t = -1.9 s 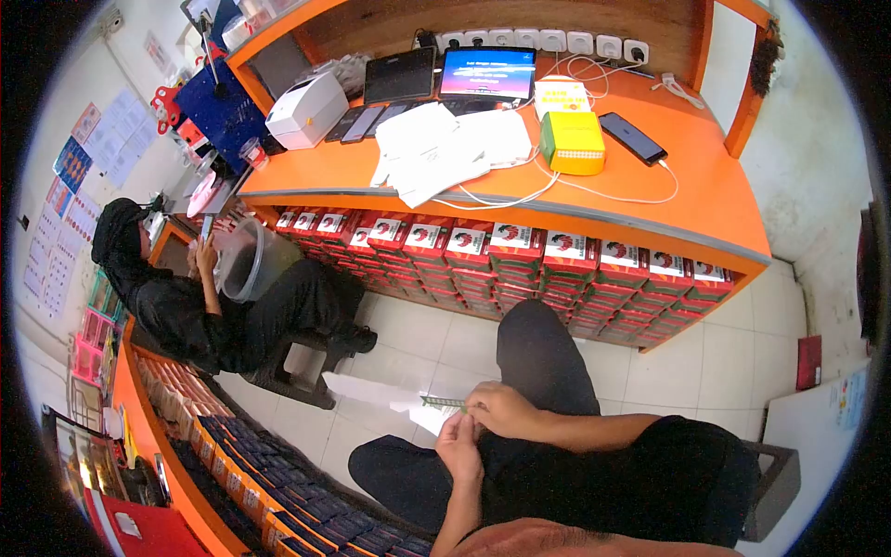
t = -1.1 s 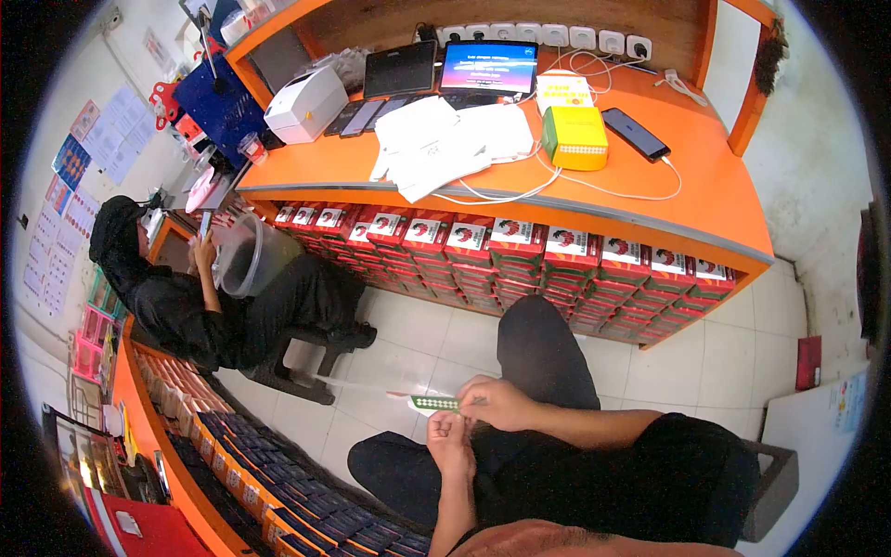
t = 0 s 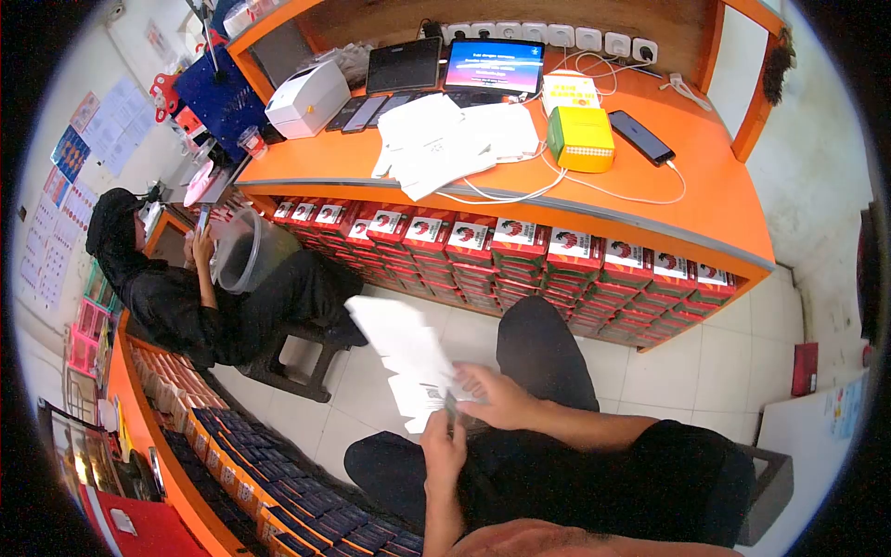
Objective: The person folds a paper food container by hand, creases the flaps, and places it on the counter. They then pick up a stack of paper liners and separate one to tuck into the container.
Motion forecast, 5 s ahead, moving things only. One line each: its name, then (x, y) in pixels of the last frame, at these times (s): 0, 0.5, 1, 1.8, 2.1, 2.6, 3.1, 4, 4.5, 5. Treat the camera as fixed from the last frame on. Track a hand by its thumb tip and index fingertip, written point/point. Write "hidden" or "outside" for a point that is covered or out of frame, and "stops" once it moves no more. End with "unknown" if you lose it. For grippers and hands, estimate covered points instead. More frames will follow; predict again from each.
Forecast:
white, yellow and orange paper food container: (414, 362) (436, 364) (421, 398) (419, 405) (418, 405) (424, 409) (423, 403) (434, 394) (426, 404) (449, 428)
left hand: (456, 420)/(454, 412) (470, 418)/(454, 406) (446, 409)/(445, 408) (448, 417)/(448, 417) (448, 418)/(445, 418) (446, 421)/(439, 416) (444, 413)/(438, 410) (456, 410)/(445, 400) (425, 426)/(419, 406) (431, 416)/(425, 418)
right hand: (462, 405)/(458, 370) (462, 383)/(459, 383) (459, 395)/(450, 389) (455, 406)/(455, 406) (455, 411)/(453, 409) (456, 419)/(452, 416) (459, 408)/(455, 405) (455, 411)/(436, 381) (449, 425)/(425, 400) (452, 400)/(442, 388)

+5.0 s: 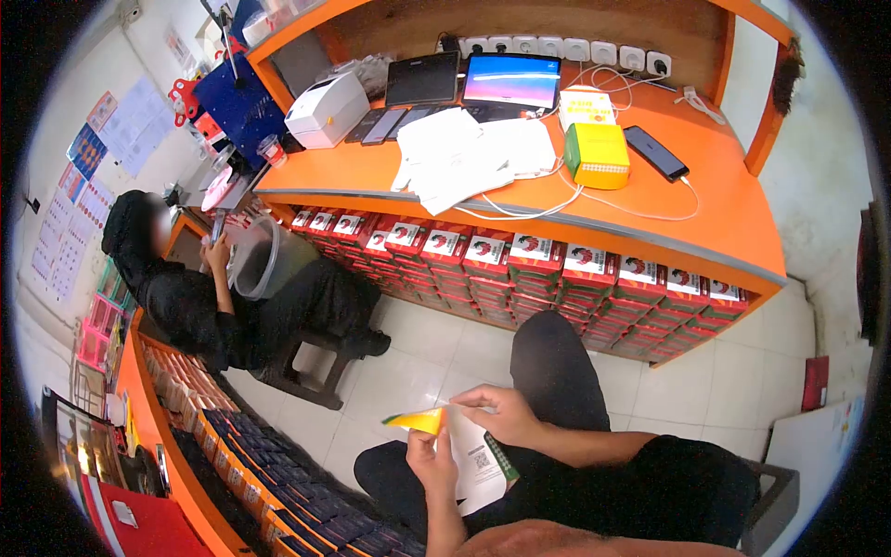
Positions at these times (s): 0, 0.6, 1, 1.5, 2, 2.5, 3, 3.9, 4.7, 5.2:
white, yellow and orange paper food container: (461, 439) (468, 449) (473, 448) (467, 451) (437, 430) (418, 414) (453, 389) (432, 408) (411, 428) (407, 430)
left hand: (444, 427)/(438, 429) (448, 427)/(445, 426) (455, 427)/(454, 425) (446, 426)/(438, 423) (441, 425)/(433, 413) (455, 428)/(450, 420) (455, 443)/(457, 441) (470, 432)/(463, 430) (454, 421)/(453, 420) (456, 425)/(449, 421)
right hand: (466, 411)/(456, 400) (457, 420)/(451, 413) (461, 419)/(459, 416) (457, 426)/(454, 422) (460, 429)/(456, 422) (460, 427)/(462, 409) (497, 368)/(487, 382) (471, 414)/(465, 411) (464, 415)/(464, 413) (461, 422)/(460, 420)

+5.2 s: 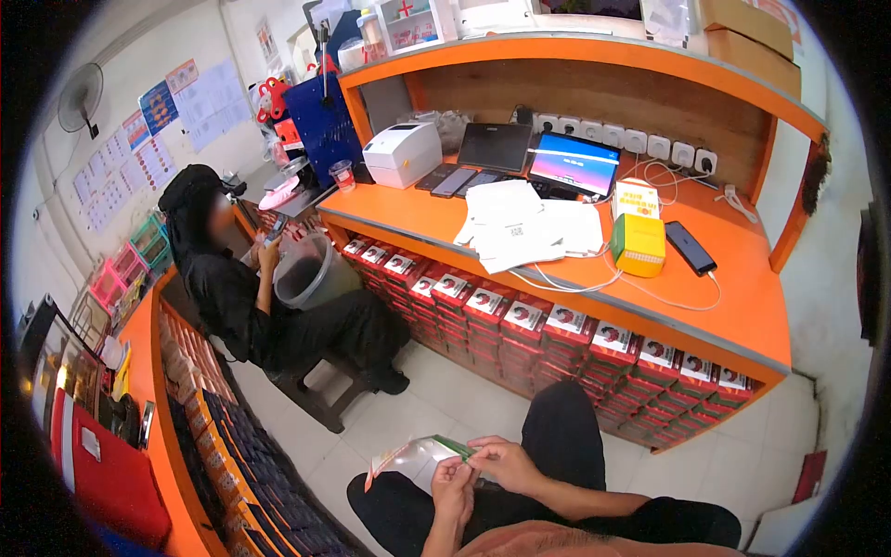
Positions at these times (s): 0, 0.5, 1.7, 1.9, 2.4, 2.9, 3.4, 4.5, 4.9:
white, yellow and orange paper food container: (419, 458) (418, 457) (422, 470) (420, 476) (426, 486) (419, 481) (425, 479) (419, 476) (411, 474)
left hand: (465, 464)/(460, 459) (461, 467)/(455, 463) (454, 471)/(455, 455) (439, 466)/(438, 453) (457, 474)/(454, 468) (452, 473)/(449, 462) (457, 472)/(462, 473) (450, 474)/(440, 464) (450, 466)/(444, 465)
right hand: (473, 461)/(472, 459) (473, 467)/(471, 462) (470, 474)/(457, 450) (467, 474)/(454, 453) (469, 465)/(466, 458) (467, 464)/(467, 463) (471, 460)/(471, 457) (468, 471)/(470, 464) (460, 467)/(457, 455)

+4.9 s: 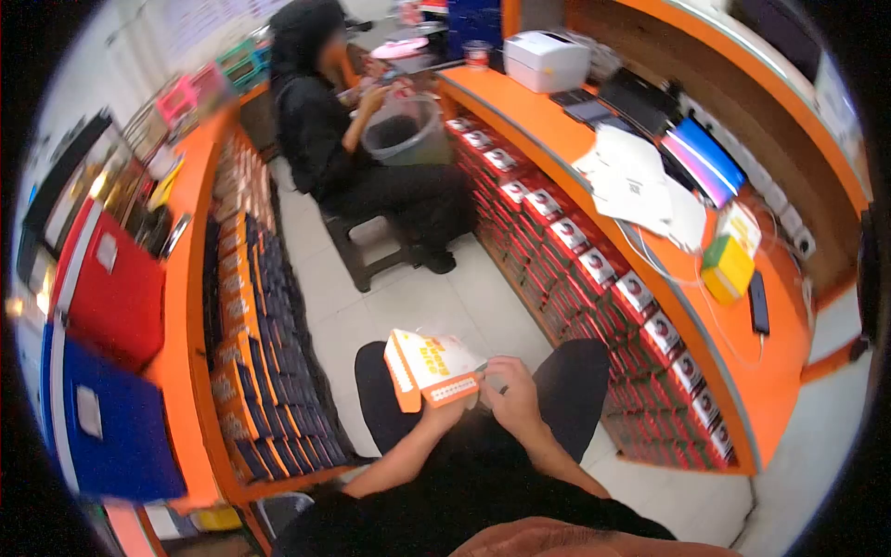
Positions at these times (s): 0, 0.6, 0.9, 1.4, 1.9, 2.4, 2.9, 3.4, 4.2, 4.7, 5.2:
white, yellow and orange paper food container: (437, 368) (413, 342) (441, 349) (483, 340) (483, 346) (539, 322) (539, 345) (537, 336) (526, 337) (553, 344) (521, 368)
left hand: (477, 376)/(471, 371) (467, 352)/(463, 341) (435, 296)/(438, 289) (480, 303)/(479, 307) (482, 321)/(478, 316) (516, 304)/(514, 303) (515, 304)/(509, 302) (510, 304)/(508, 293) (509, 308)/(502, 287) (449, 267)/(464, 263) (499, 306)/(502, 303)
right hand: (487, 381)/(490, 368) (455, 333)/(450, 316) (478, 312)/(469, 297) (503, 312)/(495, 300) (505, 329)/(499, 313) (542, 312)/(546, 299) (541, 309)/(540, 306) (539, 320)/(540, 308) (528, 314)/(532, 308) (560, 300)/(568, 283) (531, 315)/(522, 328)

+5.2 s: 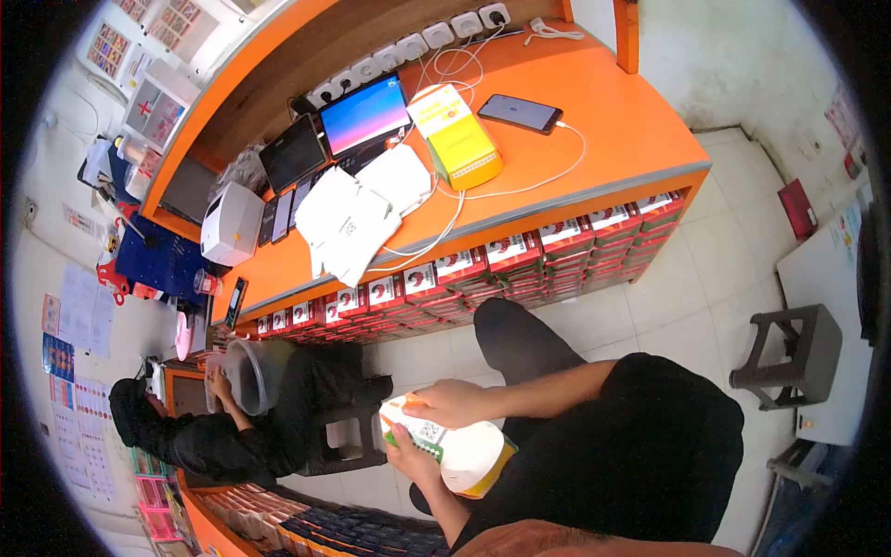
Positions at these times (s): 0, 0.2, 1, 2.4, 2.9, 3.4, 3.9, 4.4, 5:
white, yellow and orange paper food container: (448, 439) (449, 432) (411, 446) (456, 142) (452, 153) (444, 142) stops
white, yellow and orange paper food container: (341, 223) (341, 223) (341, 223) (341, 223) (341, 223) (333, 228) (335, 229) (335, 224) (324, 169)
left hand: (395, 425)/(398, 415) (413, 422)/(414, 412) (406, 460)/(409, 444) (436, 476)/(410, 475) (440, 473)/(418, 472) (438, 475)/(418, 474) (436, 478)/(416, 477) stops
right hand: (407, 411)/(423, 412) (407, 398)/(421, 400) (419, 432)/(400, 408) (461, 117)/(469, 113) (422, 133)/(433, 133) (367, 270)/(343, 248) (347, 255)/(347, 247) (359, 244)/(349, 236) (331, 168)/(335, 162)

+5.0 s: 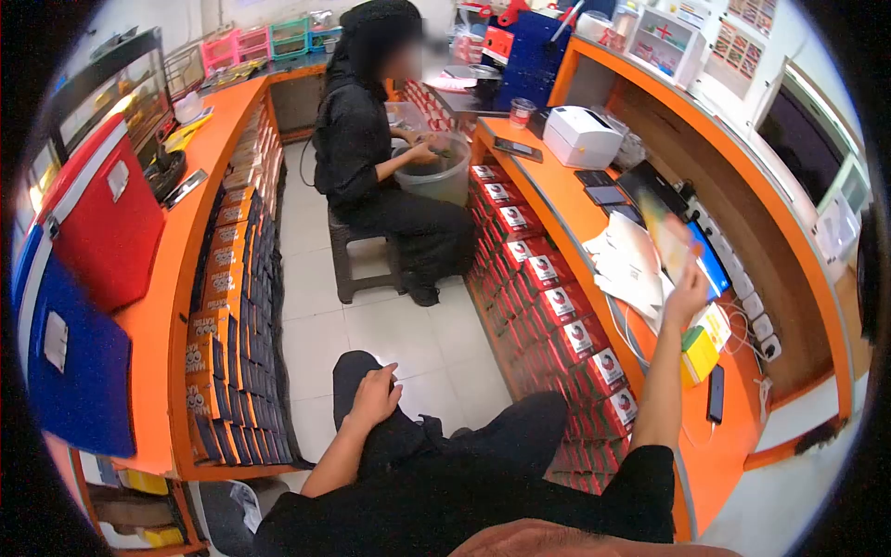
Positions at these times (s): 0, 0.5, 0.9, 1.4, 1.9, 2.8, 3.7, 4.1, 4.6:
white, yellow and orange paper food container: (671, 248) (471, 330) (454, 392) (464, 353) (444, 361) (443, 357) (442, 353) (444, 363) (461, 361)
left hand: (400, 388)/(394, 367) (467, 362)/(462, 337) (449, 373)/(461, 364) (448, 345)/(453, 342) (467, 354)/(466, 351) (468, 356)/(465, 348) (473, 358)/(472, 341) (468, 368)/(469, 356) (440, 338)/(443, 333)
right hand: (689, 267)/(690, 268) (464, 371)/(465, 364) (479, 386)/(471, 369) (476, 377)/(473, 363) (476, 363)/(479, 352) (489, 365)/(488, 354) (489, 369)/(491, 362) (480, 378)/(488, 369) (473, 391)/(487, 360)

